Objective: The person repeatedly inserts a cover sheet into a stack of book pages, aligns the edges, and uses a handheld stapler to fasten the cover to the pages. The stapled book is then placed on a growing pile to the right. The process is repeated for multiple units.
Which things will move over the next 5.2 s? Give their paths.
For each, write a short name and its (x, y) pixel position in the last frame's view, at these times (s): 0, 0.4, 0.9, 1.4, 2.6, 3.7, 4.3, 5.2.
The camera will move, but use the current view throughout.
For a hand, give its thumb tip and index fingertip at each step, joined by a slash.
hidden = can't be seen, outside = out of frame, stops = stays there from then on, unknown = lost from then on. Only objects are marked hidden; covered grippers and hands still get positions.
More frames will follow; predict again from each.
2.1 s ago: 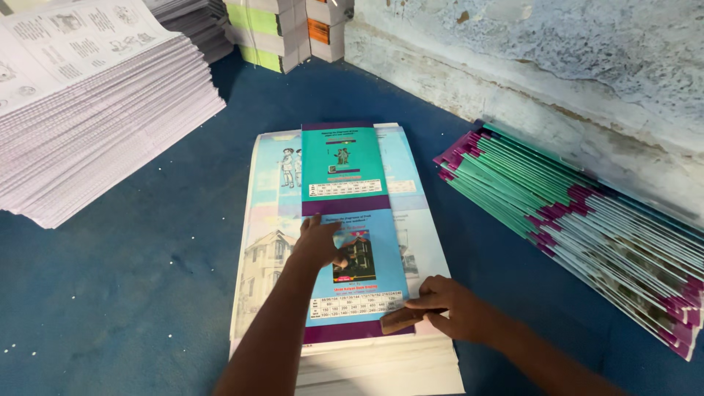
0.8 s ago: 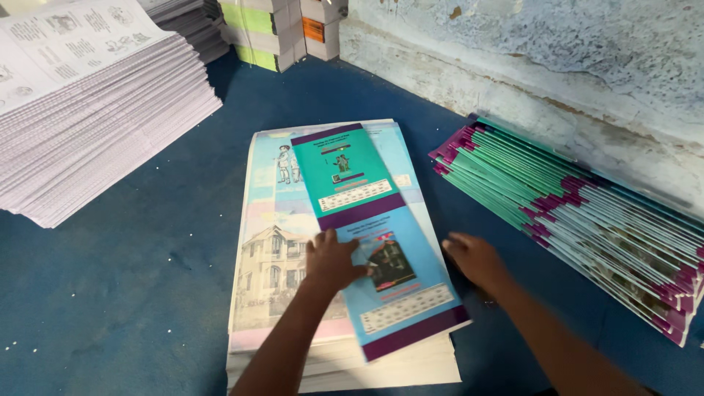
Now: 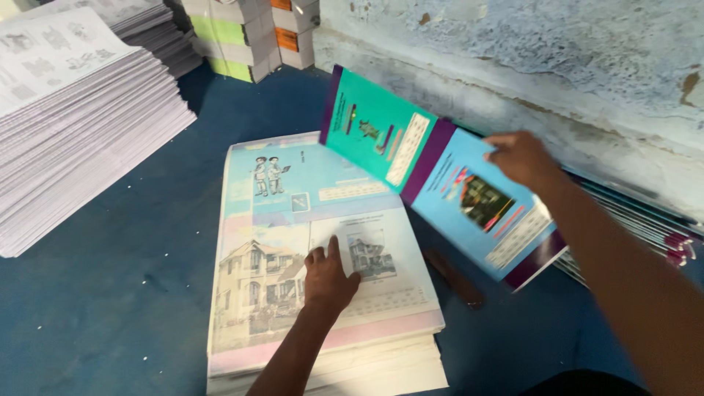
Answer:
teal and blue printed cover sheet: (437, 167) (538, 108) (554, 175) (539, 170) hidden hidden hidden hidden
teal and blue printed cover sheet: (311, 229) (311, 229) (311, 229) (311, 229) (308, 222) (316, 219) (350, 221) (341, 206)
left hand: (359, 278)/(329, 236) (351, 283)/(324, 242) (342, 288)/(317, 250) (334, 290)/(315, 252) (256, 297)/(205, 285) (230, 282)/(215, 275) (285, 290)/(265, 273) (310, 253)/(312, 250)
right hand: (484, 158)/(484, 143) (596, 109)/(585, 97) (600, 193)/(585, 180) (542, 190)/(541, 169) (394, 261)/(418, 236) (422, 245)/(419, 230) (457, 238)/(448, 205) (356, 269)/(341, 232)

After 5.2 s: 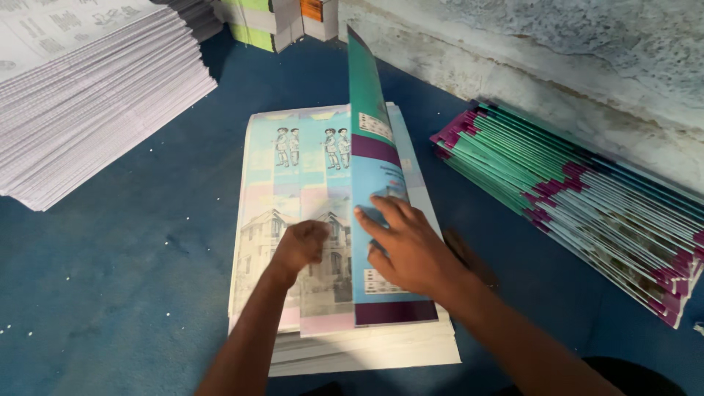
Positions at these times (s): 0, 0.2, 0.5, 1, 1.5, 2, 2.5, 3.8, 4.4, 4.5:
teal and blue printed cover sheet: (367, 185) (360, 185) (356, 184) (358, 189) (358, 193) (358, 195) (357, 197) (357, 200) (355, 208) (355, 209)
left hand: (326, 233)/(328, 230) (311, 198)/(325, 221) (336, 204)/(335, 218) (336, 215)/(326, 230) (336, 226)/(308, 230) (334, 234)/(311, 229) (332, 235)/(311, 228) (329, 238)/(306, 223) (343, 233)/(338, 218) (343, 237)/(340, 217)
right hand: (372, 250)/(359, 213) (354, 255)/(340, 221) (343, 261)/(335, 236) (365, 189)/(380, 150) (361, 198)/(377, 159) (357, 205)/(372, 163) (357, 207)/(371, 166) (355, 209)/(369, 169) (351, 219)/(366, 180) (350, 222)/(365, 184)

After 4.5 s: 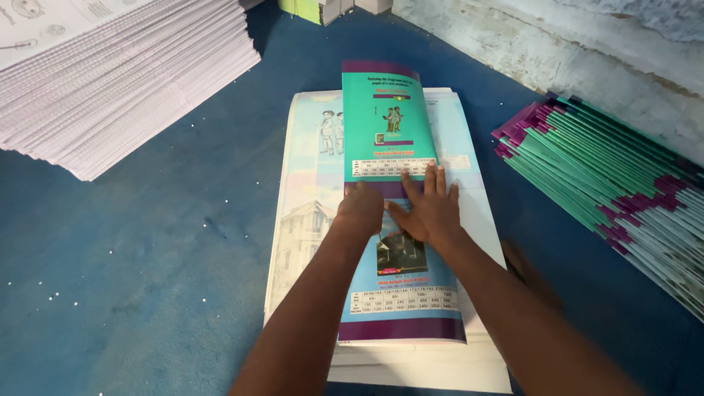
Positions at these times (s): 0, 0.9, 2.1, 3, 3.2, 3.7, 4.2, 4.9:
teal and blue printed cover sheet: (391, 194) (391, 193) (386, 194) (388, 212) (390, 216) (390, 229) (395, 238) (390, 216)
brown wooden creasing stick: (529, 273) (529, 273) (440, 219) (425, 167) (422, 152) (420, 125) (423, 115) (427, 155)
left hand: (376, 221)/(374, 201) (391, 247)/(376, 197) (387, 248)/(373, 196) (392, 274)/(390, 207) (392, 279)/(390, 211) (395, 298)/(391, 225) (402, 307)/(395, 235) (393, 275)/(386, 210)
right hand: (385, 207)/(404, 168) (482, 209)/(484, 194) (441, 225)/(418, 203) (436, 178)/(415, 157) (430, 161)/(414, 144) (427, 138)/(420, 115) (432, 134)/(431, 108) (434, 164)/(421, 145)

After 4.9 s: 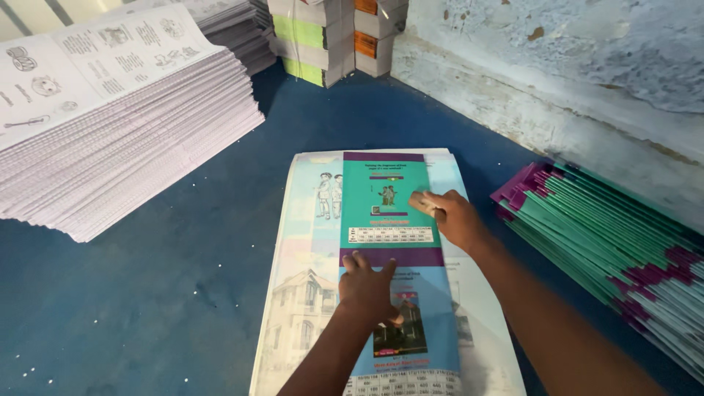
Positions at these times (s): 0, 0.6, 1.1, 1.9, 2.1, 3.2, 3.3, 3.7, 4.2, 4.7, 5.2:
teal and blue printed cover sheet: (394, 263) (386, 237) (383, 230) (384, 228) (383, 228) (380, 233) (380, 235) (399, 242) (434, 244) (595, 148) (655, 198)
brown wooden creasing stick: (429, 207) (433, 226) (436, 265) (450, 335) (452, 346) (517, 315) (516, 312) (534, 336) stops
left hand: (396, 325)/(389, 257) (396, 285)/(383, 231) (393, 276)/(379, 224) (392, 273)/(379, 220) (391, 274)/(379, 220) (389, 281)/(373, 228) (390, 284)/(374, 229) (416, 287)/(391, 241) (408, 258)/(388, 235) (384, 280)/(362, 254) (376, 285)/(354, 255)
right hand: (437, 210)/(424, 192) (439, 230)/(424, 210) (442, 269)/(423, 250) (458, 335)/(431, 313) (458, 345)/(434, 323) (506, 299)/(512, 289) (510, 294)/(514, 301) (471, 267)/(484, 265) (489, 267)/(486, 259) (683, 170)/(687, 143) outside

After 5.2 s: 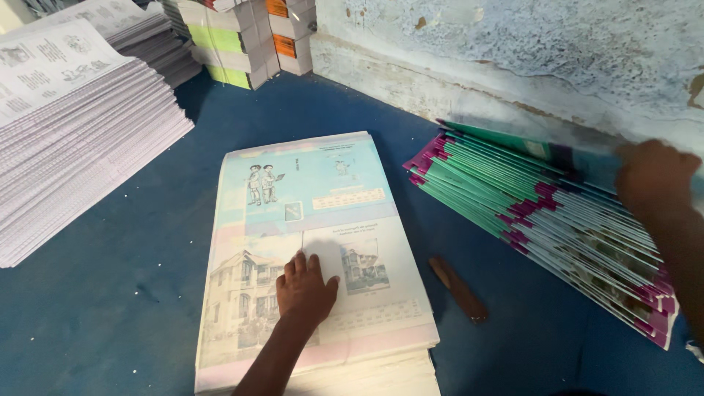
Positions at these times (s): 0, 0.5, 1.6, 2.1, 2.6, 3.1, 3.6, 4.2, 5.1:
teal and blue printed cover sheet: (563, 160) (544, 171) hidden hidden hidden hidden hidden hidden hidden
teal and blue printed cover sheet: (305, 234) (305, 234) (315, 231) (317, 230) (339, 228) (364, 228) (361, 227) (337, 213) (337, 218)
left hand: (336, 280)/(311, 255) (331, 286)/(306, 261) (259, 301)/(225, 301) (252, 298)/(231, 303) (272, 294)/(255, 278) (303, 294)/(287, 277) (310, 293)/(295, 280) (311, 230)/(320, 251) (326, 244)/(318, 261)
right hand: (633, 173)/(629, 161) (620, 199)/(620, 168) (410, 266)/(422, 261) (416, 251)/(418, 237) (453, 245)/(453, 219) (454, 223)/(454, 200) (406, 240)/(400, 213) (335, 286)/(323, 255) (350, 230)/(364, 184)

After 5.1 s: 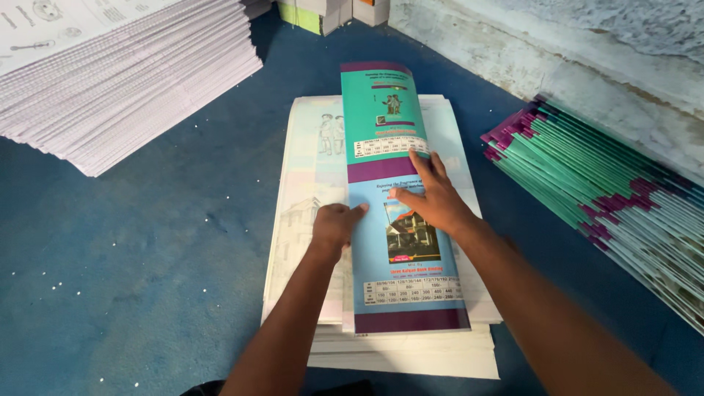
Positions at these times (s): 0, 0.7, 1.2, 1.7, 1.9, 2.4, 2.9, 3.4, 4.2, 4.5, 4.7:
teal and blue printed cover sheet: (391, 181) (390, 187) (391, 188) (394, 197) (395, 199) (395, 202) (393, 198) (390, 197) (390, 203) (391, 213) (392, 218)
brown wooden creasing stick: (512, 246) (512, 246) (512, 246) (512, 246) (512, 246) (512, 246) (512, 246) (527, 256) (435, 204) (420, 164) (414, 156)
left hand: (365, 207)/(355, 223) (364, 226)/(342, 220) (363, 227)/(341, 218) (353, 215)/(358, 197) (355, 219)/(360, 213) (367, 228)/(364, 217) (367, 227)/(375, 207) (389, 257)/(376, 204) (389, 268)/(374, 214) (390, 280)/(374, 222) (391, 288)/(375, 227)
right hand: (393, 197)/(413, 153) (387, 204)/(407, 159) (386, 204)/(407, 160) (386, 212)/(408, 170) (386, 216)/(408, 177) (383, 221)/(408, 184) (489, 218)/(496, 200) (517, 265)/(525, 259) (444, 225)/(425, 206) (435, 192)/(421, 173) (435, 182)/(421, 164)

